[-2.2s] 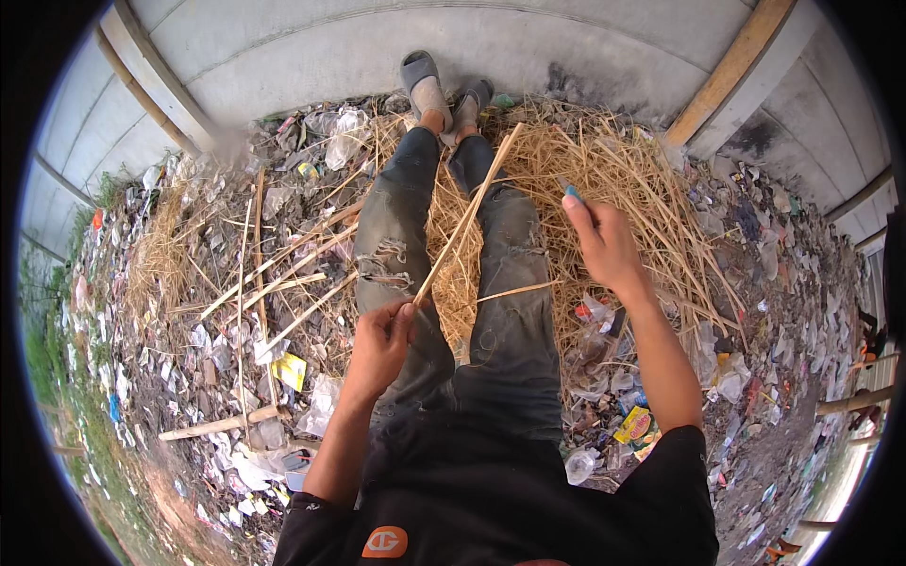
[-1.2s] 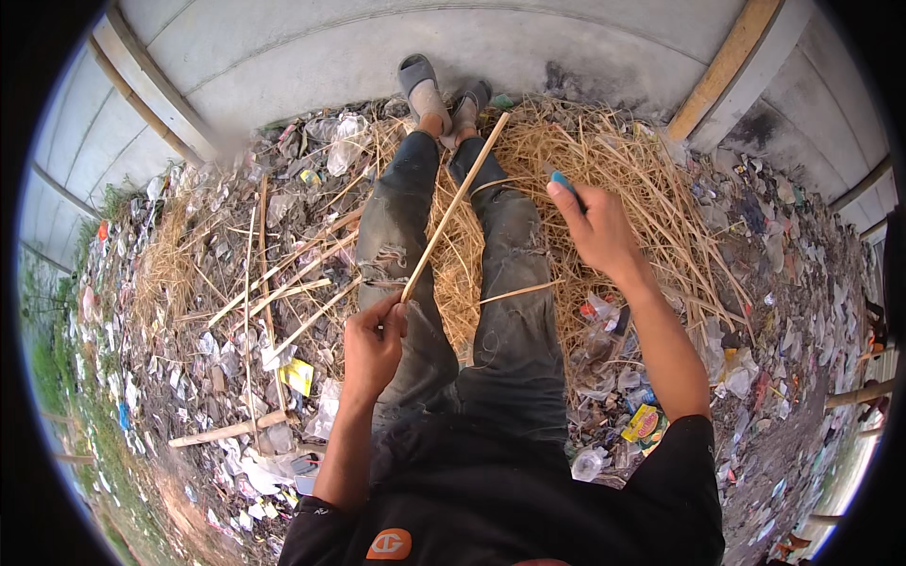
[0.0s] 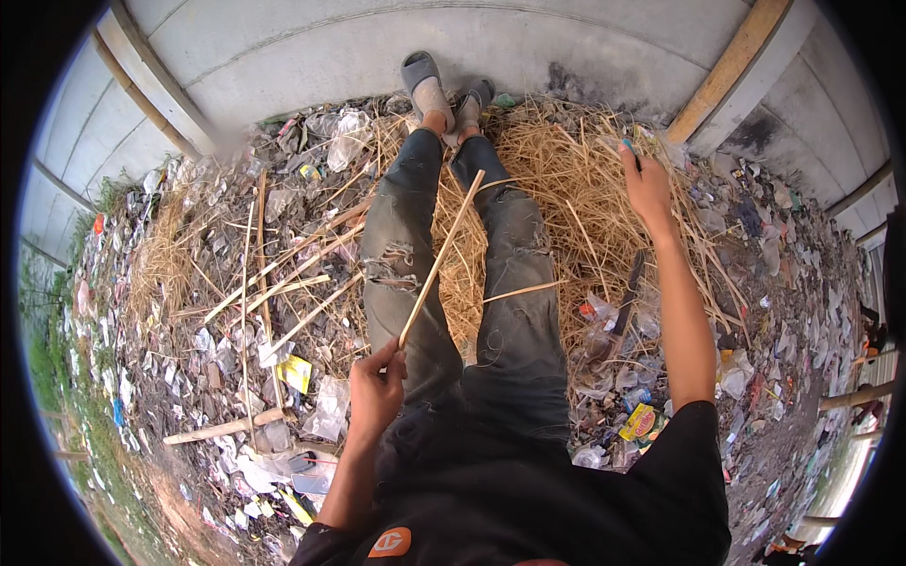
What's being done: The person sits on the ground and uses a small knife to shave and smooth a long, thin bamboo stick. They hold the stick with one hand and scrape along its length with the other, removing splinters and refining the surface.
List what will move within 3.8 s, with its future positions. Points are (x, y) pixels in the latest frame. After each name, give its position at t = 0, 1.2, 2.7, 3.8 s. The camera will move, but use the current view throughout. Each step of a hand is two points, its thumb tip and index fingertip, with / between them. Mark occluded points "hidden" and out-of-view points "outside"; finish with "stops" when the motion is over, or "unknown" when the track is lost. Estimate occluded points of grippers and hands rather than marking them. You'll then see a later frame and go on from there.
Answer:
long thin bamboo stick: (411, 323) (449, 262) (481, 312) (436, 274)
small blue-handled knife: (630, 150) (552, 203) (597, 276) (501, 287)
short thin bamboo sliver: (522, 290) (522, 290) (529, 287) (505, 241)
left hand: (401, 355)/(400, 338) (437, 293)/(433, 273) (466, 332)/(464, 335) (425, 297)/(420, 281)
right hand: (618, 149)/(628, 186) (544, 206)/(564, 233) (570, 273)/(578, 271) (512, 292)/(500, 275)

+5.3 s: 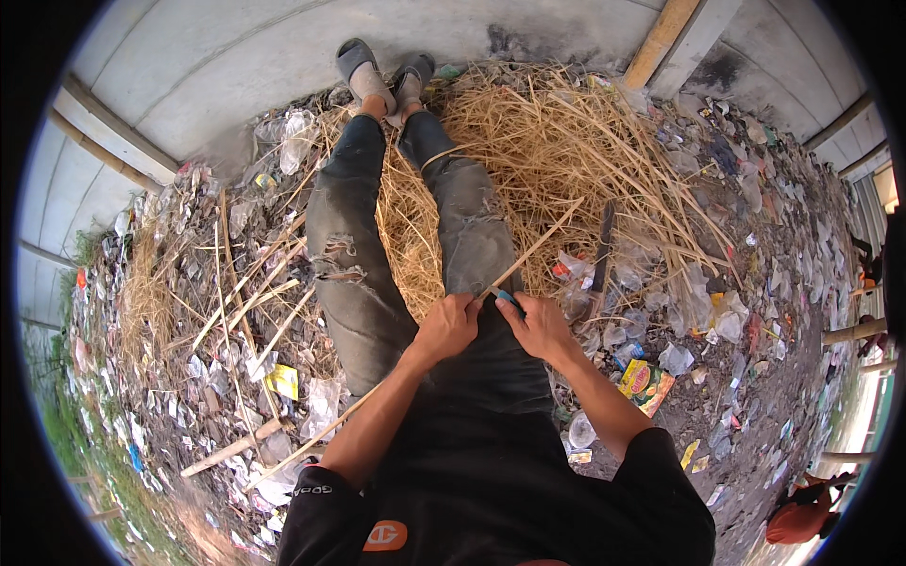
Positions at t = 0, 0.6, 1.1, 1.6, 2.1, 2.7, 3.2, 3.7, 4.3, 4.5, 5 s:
long thin bamboo stick: (481, 297) (464, 305) (430, 324) (433, 250) (395, 347) (410, 255) (399, 289) (406, 295) (409, 259) (409, 278) (386, 359)
small blue-handled knife: (505, 299) (538, 244) (634, 181) (444, 266) (621, 177) (431, 257) (534, 193) (492, 195) (446, 248) (434, 271) (615, 179)
left hand: (477, 302)/(470, 311) (453, 323)/(447, 334) (414, 339)/(413, 329) (418, 281)/(416, 271) (380, 359)/(377, 343) (403, 283)/(399, 268) (393, 321)/(387, 305) (401, 323)/(399, 309) (400, 292)/(395, 275) (405, 300)/(400, 287) (379, 380)/(378, 366)
right hand: (500, 300)/(519, 312) (526, 248)/(539, 262) (612, 169)/(613, 192) (434, 274)/(457, 268) (606, 161)/(604, 196) (425, 260)/(452, 254) (521, 198)/(537, 220) (484, 197)/(506, 211) (436, 253)/(462, 259) (422, 279)/(454, 277) (602, 169)/(605, 199)

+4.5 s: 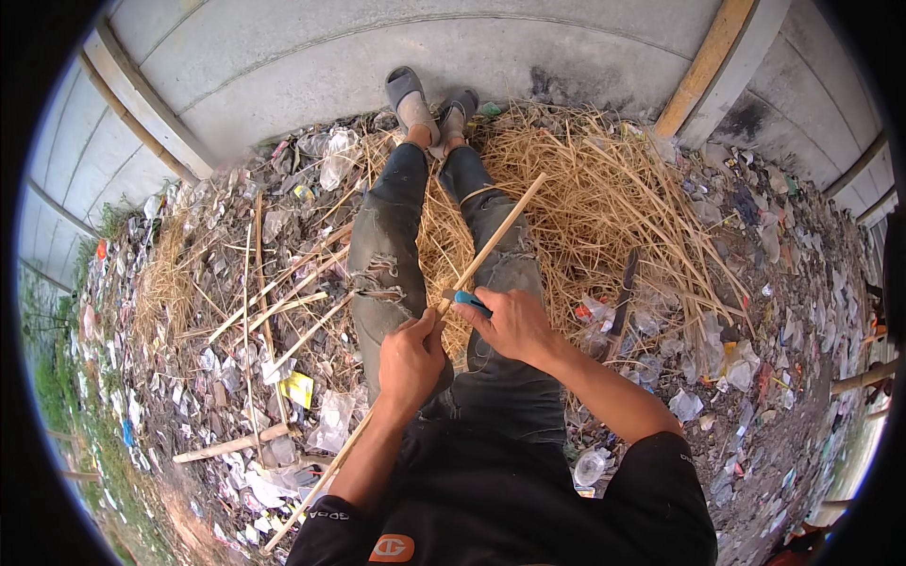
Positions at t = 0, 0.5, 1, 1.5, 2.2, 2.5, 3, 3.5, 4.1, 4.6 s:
long thin bamboo stick: (444, 304) (413, 378) (469, 303) (450, 340) (443, 297) (459, 293) (475, 313) (399, 321) (344, 227) (397, 132)
small blue-handled knife: (469, 300) (641, 227) (487, 314) (543, 258) (600, 233) (739, 257) (566, 234) (471, 258) (383, 99) (429, 79)
left hand: (438, 325)/(435, 312) (404, 397)/(404, 384) (458, 329)/(455, 313) (441, 359)/(441, 349) (436, 327)/(432, 310) (448, 330)/(456, 312) (462, 352)/(475, 334) (393, 360)/(408, 334) (340, 278)/(355, 247) (396, 154)/(410, 170)
right hand: (458, 306)/(486, 308) (630, 217)/(630, 246) (477, 323)/(498, 322) (530, 255)/(549, 268) (619, 220)/(615, 231) (745, 238)/(726, 238) (527, 244)/(529, 243) (454, 270)/(459, 272) (356, 101)/(419, 119) (414, 94)/(442, 122)

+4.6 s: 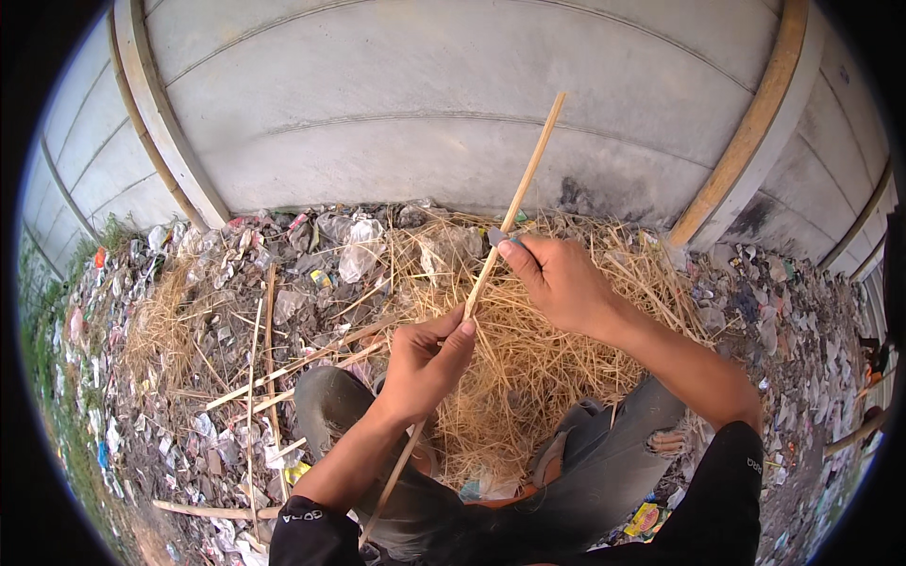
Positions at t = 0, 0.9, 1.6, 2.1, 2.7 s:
long thin bamboo stick: (473, 299) (486, 323) (491, 339) (495, 339) (500, 338)
small blue-handled knife: (511, 242) (505, 304) (524, 331) (540, 348) (546, 354)
left hand: (473, 327)/(483, 342) (478, 348)/(487, 336) (490, 363)/(498, 363) (493, 355)/(501, 359) (499, 356)/(506, 363)
right hand: (499, 263)/(516, 289) (503, 307)/(520, 339) (501, 325)/(523, 359) (511, 321)/(545, 352) (507, 324)/(532, 359)

